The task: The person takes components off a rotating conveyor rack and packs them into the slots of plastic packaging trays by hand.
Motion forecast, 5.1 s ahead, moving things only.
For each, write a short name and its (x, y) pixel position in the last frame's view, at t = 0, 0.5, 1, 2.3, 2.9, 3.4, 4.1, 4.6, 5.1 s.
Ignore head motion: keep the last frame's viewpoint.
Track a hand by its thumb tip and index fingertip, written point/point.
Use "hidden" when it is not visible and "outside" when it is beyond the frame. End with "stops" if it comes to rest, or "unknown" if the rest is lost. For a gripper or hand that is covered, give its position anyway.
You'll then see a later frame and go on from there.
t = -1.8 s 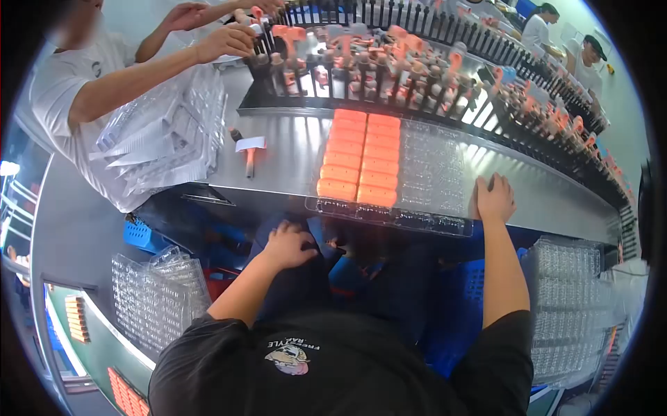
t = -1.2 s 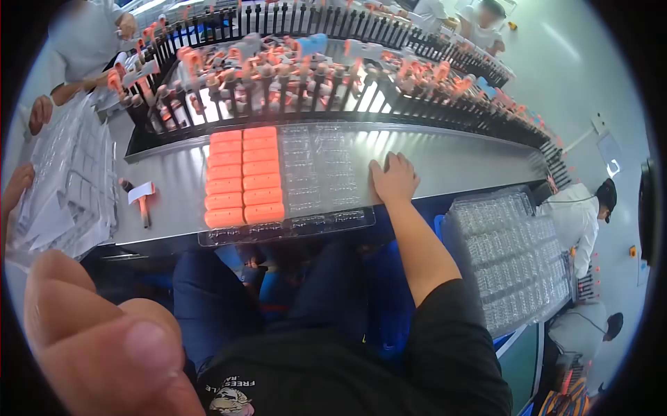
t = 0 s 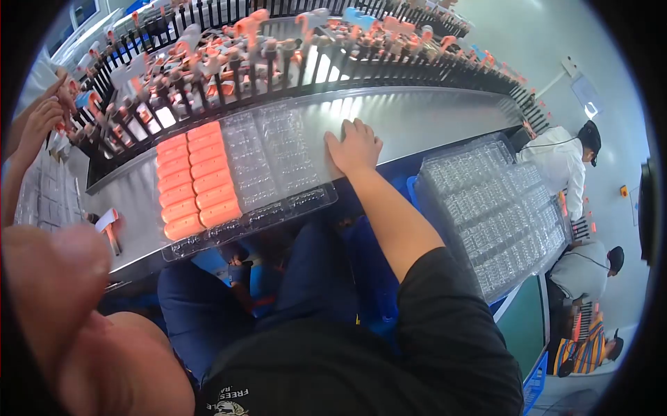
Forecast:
left hand: (85, 305)/(85, 240) (107, 285)/(111, 231) (140, 280)/(145, 236) (142, 184)/(143, 187) (156, 170)/(152, 156) (159, 177)/(159, 167) (159, 173)/(158, 174) (152, 170)/(154, 170) (145, 170)/(134, 158)
right hand: (330, 135)/(348, 123) (331, 135)/(348, 124) (331, 136)/(347, 125) (331, 134)/(349, 118) (331, 134)/(350, 118) (327, 134)/(345, 117) (327, 133)/(345, 119) (336, 145)/(342, 145) (451, 218)/(452, 217)

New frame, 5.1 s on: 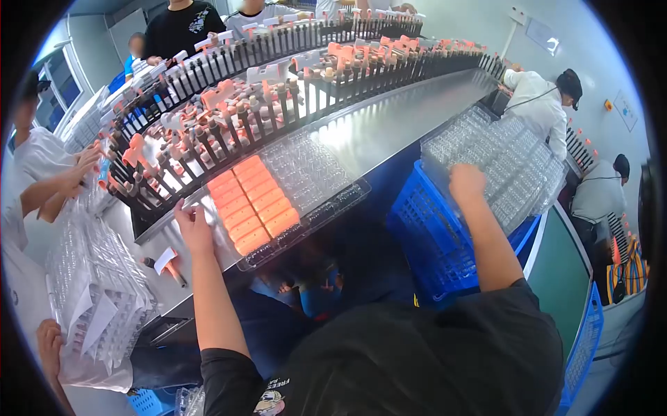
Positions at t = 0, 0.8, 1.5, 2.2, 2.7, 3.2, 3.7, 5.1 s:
empty clear plastic tray: (492, 168) (428, 115) (380, 128) (376, 138) stops
orange plastic shell: hidden hidden hidden hidden hidden hidden (370, 46) (269, 237)
left hand: (198, 206)/(184, 199) (198, 209)/(176, 202) (201, 209)/(189, 200) (204, 207)/(201, 201) (219, 207)/(215, 200) (216, 208)/(216, 202) (218, 205)/(215, 199) (209, 203)/(201, 197)
right hand: (457, 175)/(457, 176) (430, 148)/(445, 143) (417, 145)/(414, 145) (354, 176)/(352, 175) (370, 285)/(366, 284) (360, 211)/(356, 209) (373, 44)/(375, 53) (283, 241)/(266, 230)

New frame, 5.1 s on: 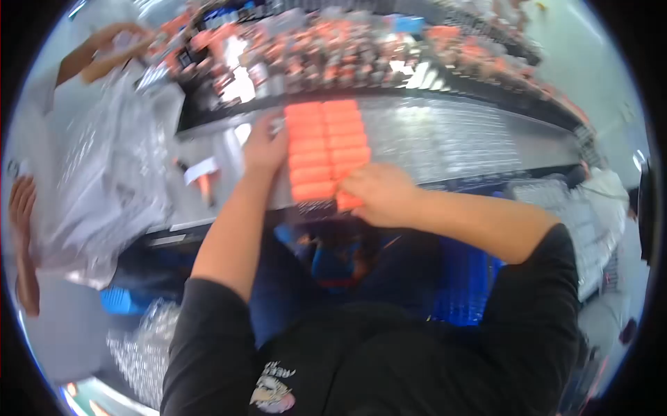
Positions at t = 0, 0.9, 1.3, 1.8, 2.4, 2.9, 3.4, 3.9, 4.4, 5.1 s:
clear tray holding orange parts: (369, 149) (363, 154) (350, 157) (347, 155) (342, 157) (340, 157) stops
left hand: (286, 126)/(277, 116) (280, 130)/(272, 117) (262, 117)/(259, 111) (252, 118)/(251, 115) (256, 131)/(256, 126) (253, 138)/(251, 117) (269, 110)/(270, 104) (268, 112)/(268, 105) (260, 112)/(257, 108) (265, 113)/(263, 111)
right hand: (359, 210)/(347, 189) (383, 110)/(388, 111) (379, 112)/(382, 115) (416, 108)/(414, 106) (409, 106)/(412, 112) stops

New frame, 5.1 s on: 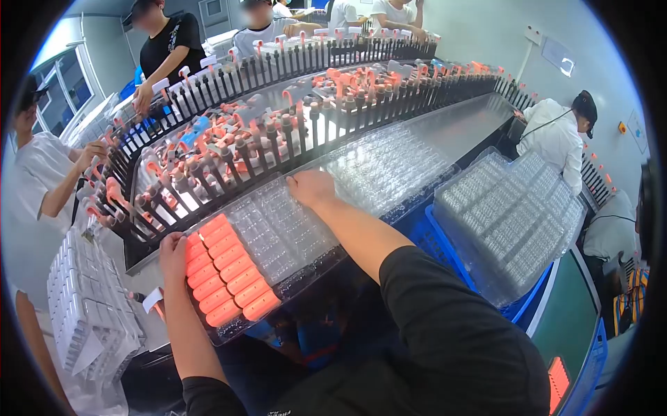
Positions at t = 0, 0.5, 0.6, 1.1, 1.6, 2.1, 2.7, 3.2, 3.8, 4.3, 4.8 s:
orange plastic shell: hidden hidden hidden hidden hidden hidden (400, 69) (400, 69) (339, 76) (290, 86) (229, 114)
left hand: (183, 238)/(181, 236) (181, 239)/(180, 237) (180, 239)/(179, 237) (182, 238)/(181, 236) (183, 238)/(182, 236) (184, 238)/(182, 236) (183, 238)/(182, 235) (186, 237)/(184, 235) (184, 236)/(181, 234) (169, 236)/(171, 236) (170, 237)/(172, 235)
right hand: (291, 179)/(299, 186) (290, 179)/(299, 185) (290, 179)/(299, 185) (290, 179)/(299, 186) (290, 179)/(299, 185) (290, 179)/(299, 185) (290, 180)/(299, 186) (296, 168)/(304, 171) (325, 79)/(330, 73) (290, 91)/(284, 82) (226, 131)/(219, 114)

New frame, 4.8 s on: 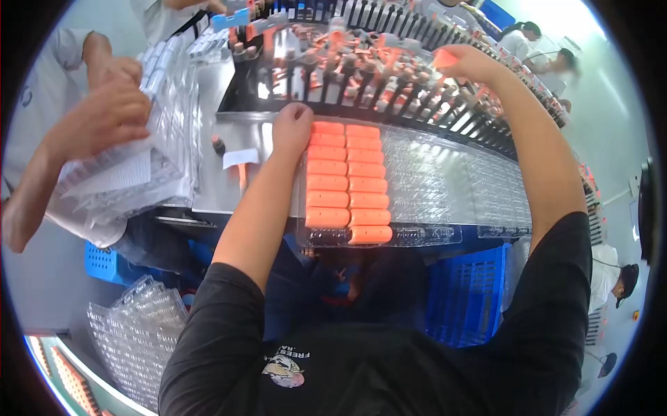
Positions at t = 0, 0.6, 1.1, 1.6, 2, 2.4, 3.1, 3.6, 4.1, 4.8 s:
orange plastic shell: (446, 59) (335, 207) (322, 227) (319, 236) stops
orange plastic shell: hidden hidden hidden (518, 95) (483, 71) (438, 62) (402, 139) (394, 137) (403, 141) (403, 141)
orange plastic shell: hidden hidden hidden hidden hidden hidden hidden (578, 121) (578, 121) (521, 67)
right hand: (442, 71)/(437, 52) (342, 218)/(335, 192) (322, 244)/(321, 219) (324, 249)/(320, 237) (468, 74)/(471, 63) (441, 83)/(435, 62) (406, 148)/(402, 128) (408, 144)/(402, 137) (435, 114)/(437, 109) (484, 82)/(485, 70)

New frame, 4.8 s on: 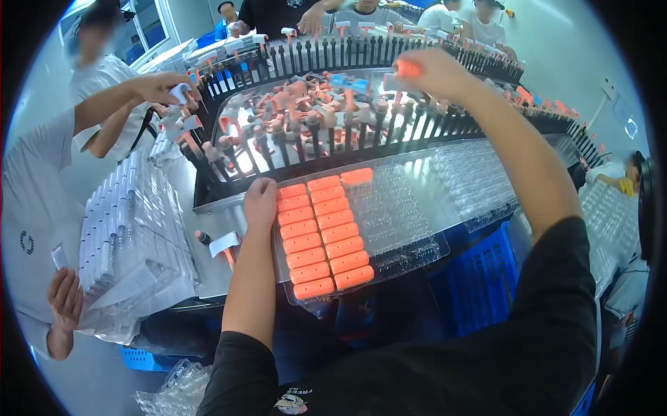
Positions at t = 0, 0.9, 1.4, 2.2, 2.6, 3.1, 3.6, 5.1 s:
orange plastic shell: (407, 69) (481, 274) (384, 166) stops
orange plastic shell: hidden (359, 86) (294, 92) (368, 183) (361, 186) stops
orange plastic shell: hidden (503, 90) (503, 90) (503, 90) (503, 90) (320, 90) (373, 189) (382, 190)
orange plastic shell: hidden hidden hidden hidden (539, 110) (539, 110) (539, 110) (373, 65)
orange plastic shell: hidden hidden hidden hidden hidden (483, 89) (483, 89) (414, 264)
left hand: (272, 183)/(272, 184) (364, 99)/(352, 89) (300, 109)/(288, 104) (372, 188)/(364, 175) (379, 134)/(364, 120) (312, 107)/(313, 94) (380, 195)/(372, 177) (415, 264)/(414, 249)
right hand: (404, 89)/(401, 75) (468, 283)/(466, 264) (383, 170)/(375, 156) (422, 184)/(420, 184) (423, 184)/(421, 185) (421, 185)/(419, 186) (421, 186)/(419, 186) (342, 104)/(343, 89)

